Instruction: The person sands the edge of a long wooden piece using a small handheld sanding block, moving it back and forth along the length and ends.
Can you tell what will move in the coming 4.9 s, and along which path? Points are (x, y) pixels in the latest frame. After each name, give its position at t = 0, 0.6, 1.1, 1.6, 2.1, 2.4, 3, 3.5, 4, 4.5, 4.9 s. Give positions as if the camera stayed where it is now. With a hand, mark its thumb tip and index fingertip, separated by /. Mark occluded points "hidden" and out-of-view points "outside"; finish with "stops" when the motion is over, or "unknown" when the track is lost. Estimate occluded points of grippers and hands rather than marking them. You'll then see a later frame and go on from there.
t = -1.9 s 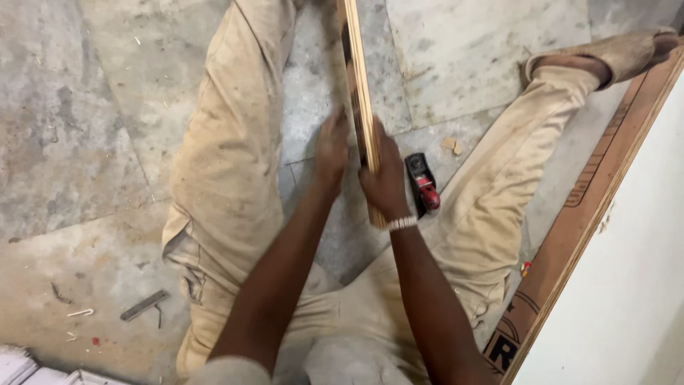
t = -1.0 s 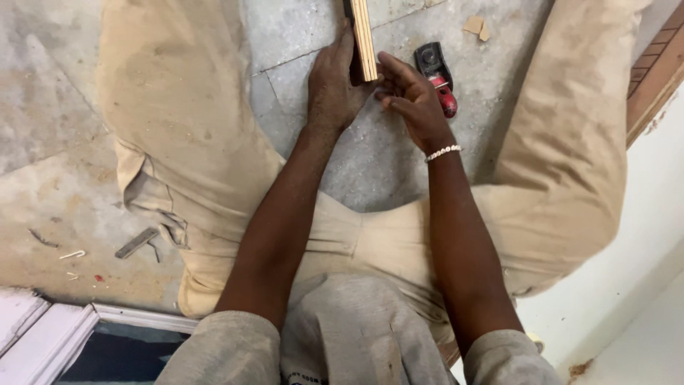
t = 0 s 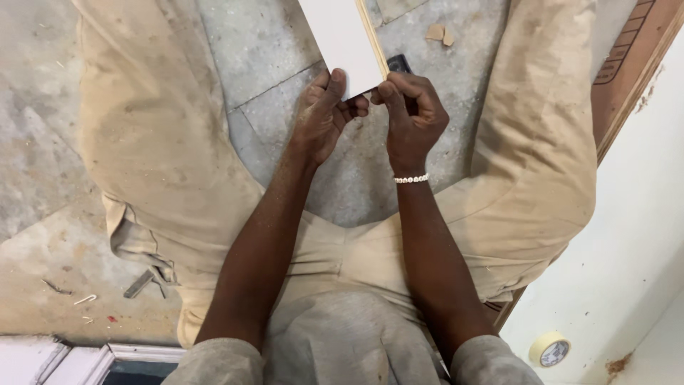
long plywood strip: (344, 43) (335, 24) outside outside outside outside outside outside outside outside outside
small black and red hand plane: (400, 66) (400, 66) (400, 66) (400, 66) (400, 91) (400, 104) (292, 72) outside (288, 49) (300, 38) (284, 15)
left hand: (335, 69)/(356, 72) (355, 85)/(325, 38) (360, 114)/(317, 27) (337, 98)/(305, 40) (340, 86)/(288, 13) (340, 82)/(285, 11) (344, 61)/(285, 4) (344, 73)/(294, 15) (339, 56)/(298, 8) (343, 59)/(291, 4) (339, 47)/outside
right hand: (384, 85)/(390, 75) (389, 77)/(393, 80) (362, 52)/(361, 53) (346, 68)/(343, 75) (369, 47)/(374, 31) (399, 124)/(422, 79) (323, 90)/(332, 74) outside (318, 91)/(331, 80) (323, 70)/(337, 66) (318, 42)/(332, 45)

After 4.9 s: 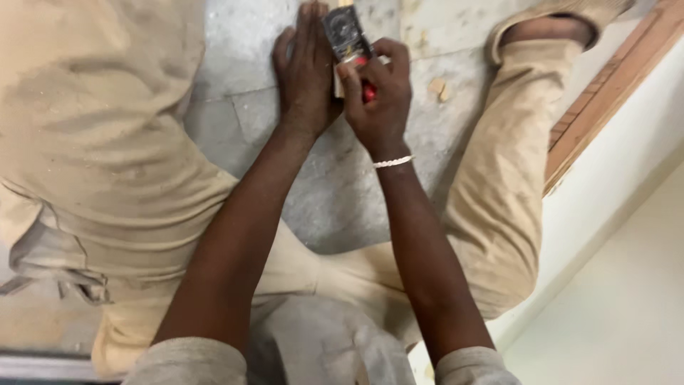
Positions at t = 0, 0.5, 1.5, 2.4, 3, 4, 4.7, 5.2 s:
long plywood strip: (340, 4) (337, 48) (335, 43) (350, 17) (365, 24) (359, 24) (346, 102) (348, 106)
small black and red hand plane: (352, 51) (351, 14) (346, 162) (352, 147) (354, 222) (355, 150) (356, 203) (362, 185)
left hand: (351, 74)/(320, 16) (345, 51)/(321, 5) (341, 152)/(316, 93) (337, 134)/(338, 121) (345, 180)/(337, 131) (348, 195)/(334, 132) (353, 202)/(327, 137) (349, 196)/(329, 134)
right hand: (345, 70)/(356, 76) (339, 16)/(356, 29) (340, 157)/(350, 158) (352, 146)/(360, 147) (348, 208)/(355, 207) (354, 160)/(361, 160) (348, 208)/(356, 207) (353, 191)/(361, 191)

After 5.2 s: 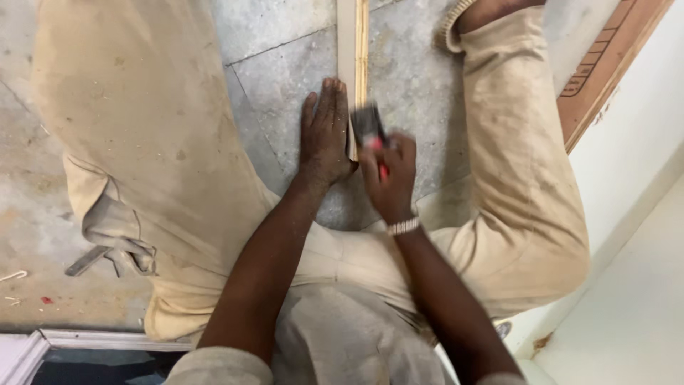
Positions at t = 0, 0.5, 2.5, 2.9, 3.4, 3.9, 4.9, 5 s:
long plywood strip: (355, 53) (355, 58) (351, 89) (358, 79) (351, 102) (353, 86) (347, 37) (354, 57)
small black and red hand plane: (372, 137) hidden (380, 53) (369, 134) (373, 90) (388, 61) (359, 84) (364, 131)
left hand: (360, 150)/(336, 86) (357, 162)/(340, 94) (359, 150)/(338, 80) (354, 152)/(336, 83) (360, 125)/(336, 68) (360, 133)/(338, 70) (359, 126)/(332, 62) (354, 139)/(332, 70)

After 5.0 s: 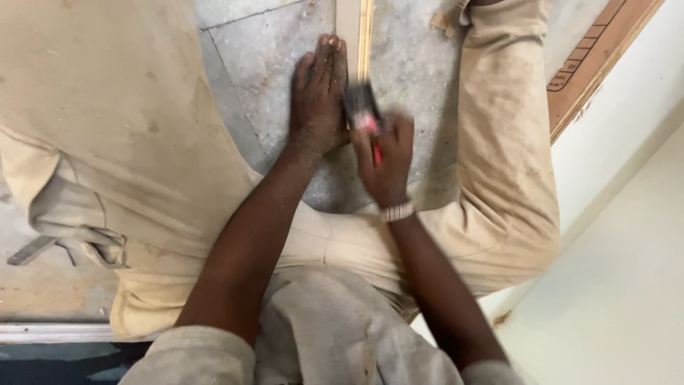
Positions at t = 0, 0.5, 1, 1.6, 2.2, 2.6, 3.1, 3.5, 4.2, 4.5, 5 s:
long plywood strip: (356, 37) (352, 10) (347, 24) outside outside outside outside outside outside outside outside
small black and red hand plane: (364, 118) (372, 73) outside (382, 6) (394, 8) (388, 9) (402, 20) outside (384, 27) (405, 46) (389, 84)
left hand: (350, 126)/(332, 50) (355, 109)/(327, 32) (358, 111)/(330, 36) (351, 132)/(349, 43) (80, 34)/(89, 74) (109, 240)/(98, 247) (515, 234)/(532, 217) (468, 239)/(446, 225) (496, 218)/(489, 206) (479, 218)/(483, 206) (346, 96)/(338, 72)
right hand: (358, 131)/(370, 132) (368, 90)/(377, 95) outside/(374, 3) (366, 24)/(382, 23) (371, 33)/(392, 23) (364, 43)/(383, 26) (381, 44)/(395, 30) (362, 35)/(380, 23) (365, 44)/(379, 40) (404, 48)/(406, 45) (399, 78)/(396, 76)

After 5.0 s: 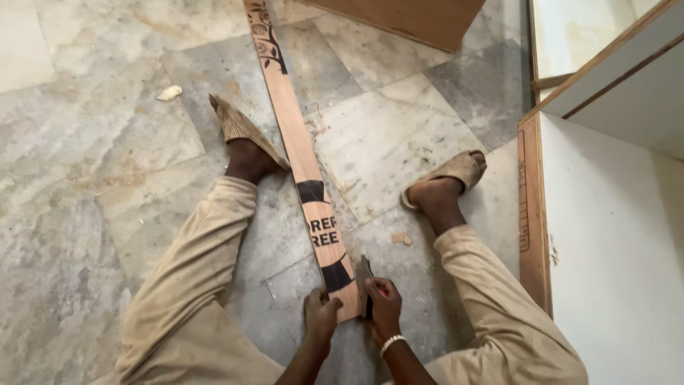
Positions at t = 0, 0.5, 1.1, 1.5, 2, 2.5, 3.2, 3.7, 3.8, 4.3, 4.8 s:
long plywood strip: (296, 139) (313, 137) (306, 128) (292, 164) (308, 227) (314, 253) (302, 244) (300, 234) (298, 227) (288, 209) (290, 208)
small black and red hand plane: (366, 286) (378, 272) (364, 231) (351, 282) (383, 278) (358, 286) (314, 239) (333, 294) (325, 247) (329, 290) (301, 186)
left hand: (339, 302)/(334, 292) (371, 275)/(345, 246) (365, 291)/(322, 223) (349, 308)/(330, 265) (339, 323)/(316, 266) (345, 307)/(312, 257) (337, 310)/(311, 258) (335, 295)/(303, 252) (337, 305)/(308, 259) (340, 299)/(307, 263) (340, 309)/(309, 265)
right hand: (368, 278)/(369, 279) (385, 269)/(384, 271) (373, 238)/(372, 235) (349, 282)/(354, 281) (398, 271)/(381, 269) (376, 280)/(361, 281) (307, 249)/(318, 252) (326, 300)/(334, 299) (321, 259)/(333, 263) (324, 305)/(333, 305) (299, 195)/(308, 198)

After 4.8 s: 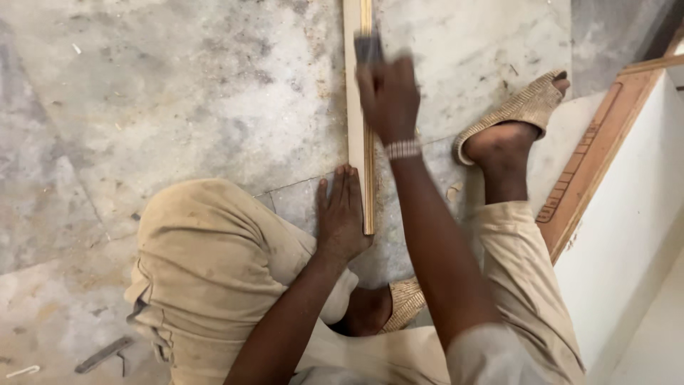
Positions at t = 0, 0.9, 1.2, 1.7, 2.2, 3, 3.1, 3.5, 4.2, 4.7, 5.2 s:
long plywood strip: (358, 102) (358, 82) (352, 52) (367, 44) outside outside outside outside (381, 10) (375, 47) (365, 110)
small black and red hand plane: (370, 58) (384, 161) (363, 82) (378, 82) (392, 95) (399, 143) (399, 145) (398, 143) (394, 153) (392, 153) (386, 191)
left hand: (371, 230)/(348, 173) (379, 214)/(352, 169) (371, 214)/(349, 165) (378, 207)/(359, 161) (393, 213)/(373, 161) (391, 212)/(371, 165) (391, 211)/(371, 165) (390, 212)/(371, 166) (390, 221)/(373, 172) (389, 219)/(371, 168) (388, 212)/(363, 165)
right hand: (364, 73)/(372, 80) (373, 174)/(382, 176) (357, 104)/(371, 111) (368, 102)/(386, 109) (381, 112)/(392, 114) (386, 155)/(398, 161) (385, 156)/(397, 162) (384, 156)/(396, 161) (381, 168)/(392, 167) (380, 167)/(390, 166) (376, 208)/(385, 209)

